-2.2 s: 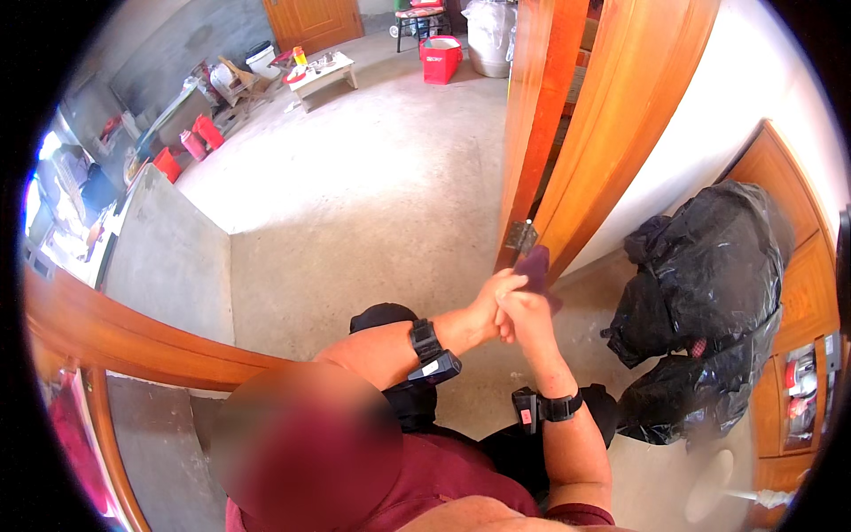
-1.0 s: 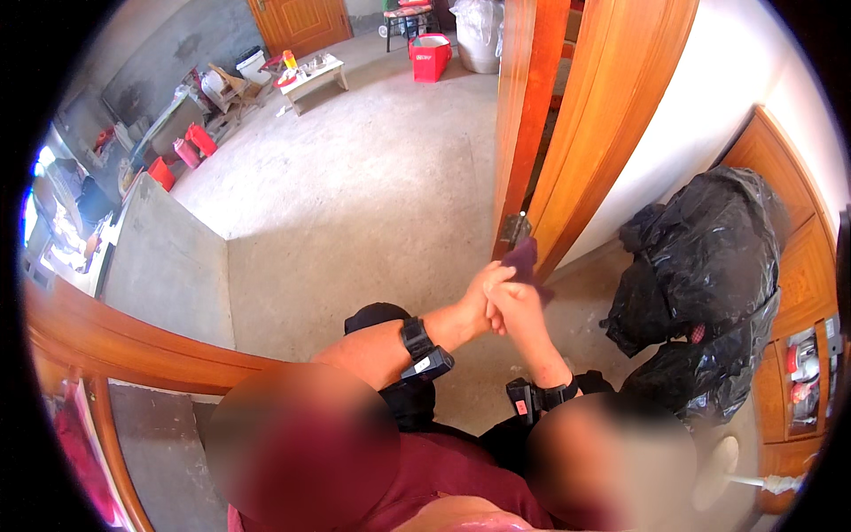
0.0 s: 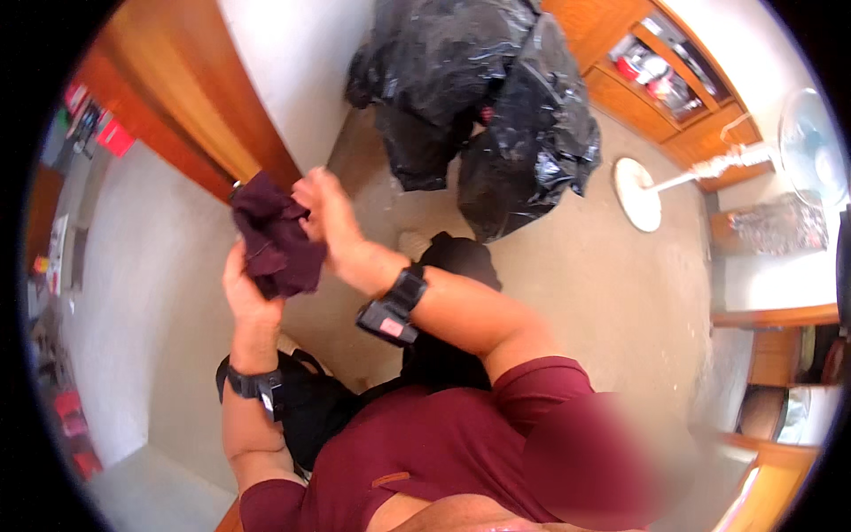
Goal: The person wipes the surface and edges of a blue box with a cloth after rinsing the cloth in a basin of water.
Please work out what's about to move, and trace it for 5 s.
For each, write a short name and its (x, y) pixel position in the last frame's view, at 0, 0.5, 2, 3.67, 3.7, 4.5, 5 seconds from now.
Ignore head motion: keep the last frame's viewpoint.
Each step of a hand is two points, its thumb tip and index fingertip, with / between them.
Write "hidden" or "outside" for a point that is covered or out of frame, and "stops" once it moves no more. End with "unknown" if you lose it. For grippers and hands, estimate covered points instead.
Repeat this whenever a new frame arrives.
dark purple cloth: (277, 237) (292, 237) (305, 247) (265, 247) (268, 246) (235, 221) (272, 204)
left hand: (241, 238)/(261, 216) (256, 238)/(275, 223) (272, 235)/(286, 220) (241, 244)/(249, 234) (241, 243)/(249, 233) (210, 223)/(225, 215) (250, 195)/(266, 191)
right hand: (317, 171)/(296, 181) (320, 190)/(314, 185) (302, 241)/(288, 241) (276, 257)/(262, 268) (277, 258)/(263, 268) (245, 316)/(244, 321) (258, 319)/(261, 329)

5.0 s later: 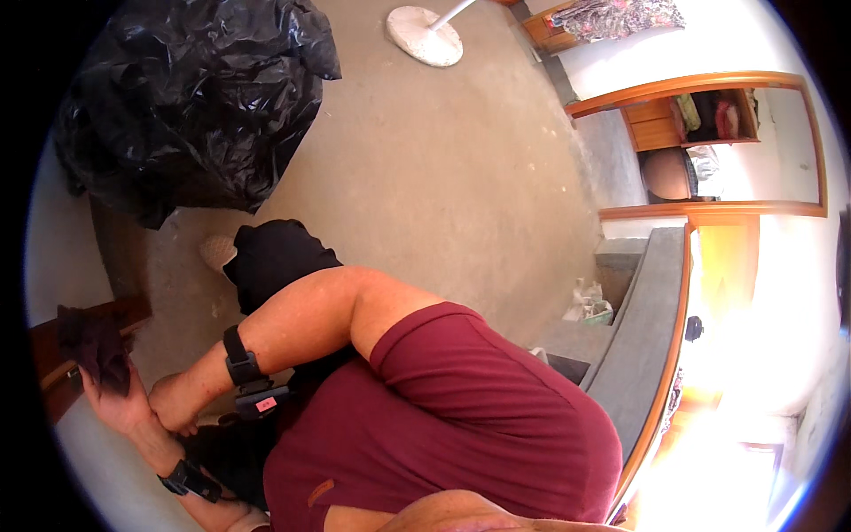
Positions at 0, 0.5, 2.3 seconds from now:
right hand: (177, 433)/(186, 435) (164, 448)/(171, 446) (225, 424)/(219, 422)

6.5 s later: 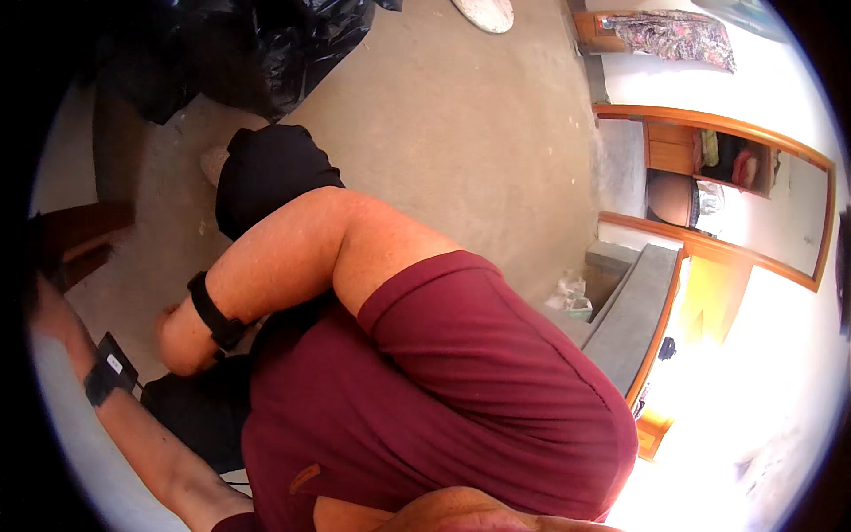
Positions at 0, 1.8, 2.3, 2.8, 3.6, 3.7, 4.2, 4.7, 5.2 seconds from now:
right hand: (211, 352)/(202, 346) (214, 345)/(207, 346) (213, 350)/(203, 349) (213, 351)/(205, 354) (224, 349)/(215, 348) (223, 350)/(214, 349) (224, 352)/(217, 351) (171, 335)/(170, 328) (104, 222)/(94, 157)

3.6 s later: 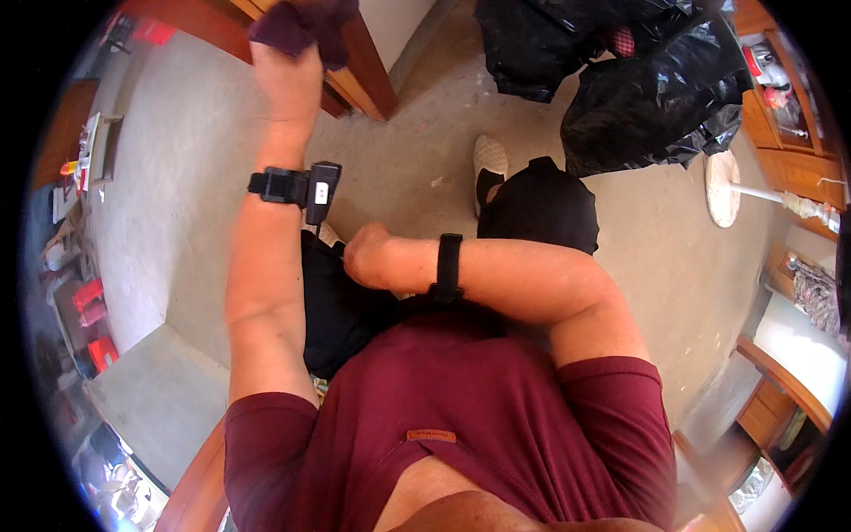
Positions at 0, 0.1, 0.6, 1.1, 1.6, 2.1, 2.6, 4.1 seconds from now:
dark purple cloth: (303, 29) (324, 56) (292, 17) (316, 38) (320, 33) outside (322, 47) (280, 4)
left hand: (316, 29)/(291, 16) (331, 50)/(310, 38) (302, 6)/outside (324, 36)/(295, 28) (335, 29)/(315, 26) outside (349, 38)/(312, 34) (304, 8)/outside
right hand: (372, 274)/(363, 266) (372, 274)/(362, 266) (373, 277)/(365, 270) (355, 221)/(357, 217) (411, 95)/(440, 46) (376, 220)/(372, 198) (370, 256)/(363, 243) (366, 267)/(365, 261)

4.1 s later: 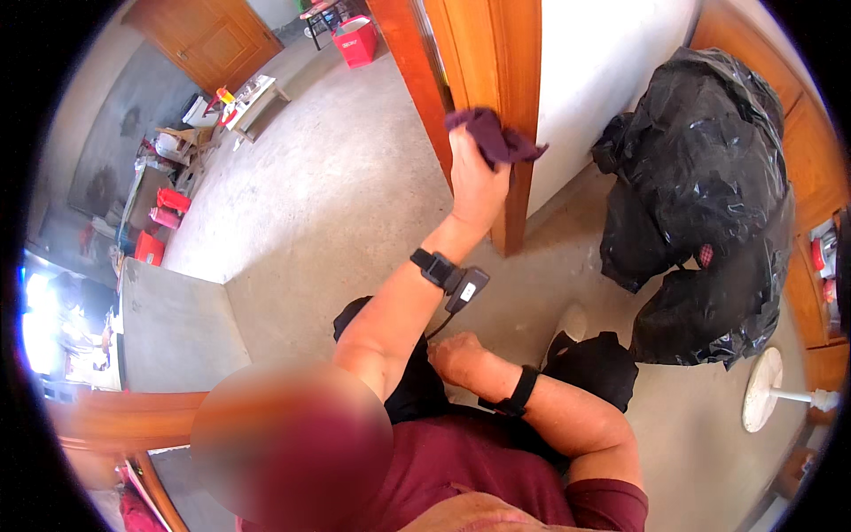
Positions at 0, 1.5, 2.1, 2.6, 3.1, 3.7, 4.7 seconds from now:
dark purple cloth: (492, 137) (487, 98) (485, 111) (509, 44) (483, 135) (452, 182) (440, 173)
left hand: (505, 150)/(482, 123) (516, 118)/(466, 73) (512, 129)/(466, 93) (492, 9)/outside (493, 151)/(482, 122) (401, 191)/(425, 155) (453, 202)/(437, 154)
right hand: (443, 363)/(444, 358) (450, 364)/(448, 361) (453, 365)/(451, 363) (450, 364)/(449, 362) (451, 364)/(449, 364) (451, 361)/(449, 348) (442, 212)/(442, 157)

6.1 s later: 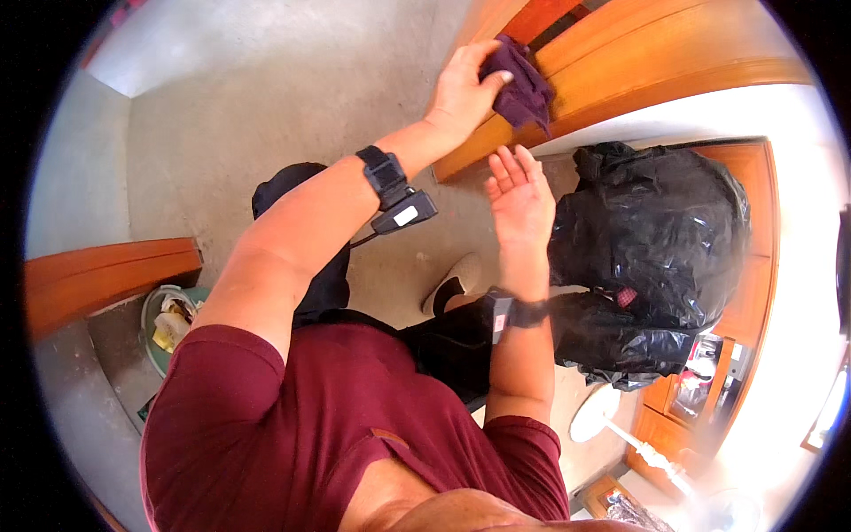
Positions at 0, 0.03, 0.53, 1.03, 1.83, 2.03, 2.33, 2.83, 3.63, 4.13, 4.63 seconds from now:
dark purple cloth: (521, 86) (526, 97) (445, 187) (442, 268) (521, 93) (518, 90) (541, 96) (529, 119) (541, 102) (553, 174) (572, 228)
left hand: (509, 80)/(500, 52) (513, 86)/(504, 56) (452, 165)/(453, 165) (463, 247)/(488, 241) (472, 56)/(510, 76) (481, 33)/(525, 82) (529, 110)/(535, 94) (503, 159)/(533, 99) (517, 121)/(540, 100) (529, 211)/(559, 138) (545, 267)/(577, 180)
right hand: (538, 164)/(519, 150) (534, 164)/(518, 150) (527, 167)/(519, 154) (459, 172)/(445, 162) (367, 251)/(367, 236) (368, 246)/(366, 231) (366, 244)/(362, 230) (363, 250)/(358, 235) (367, 246)/(364, 231) (354, 240)/(352, 230) (357, 253)/(357, 246)

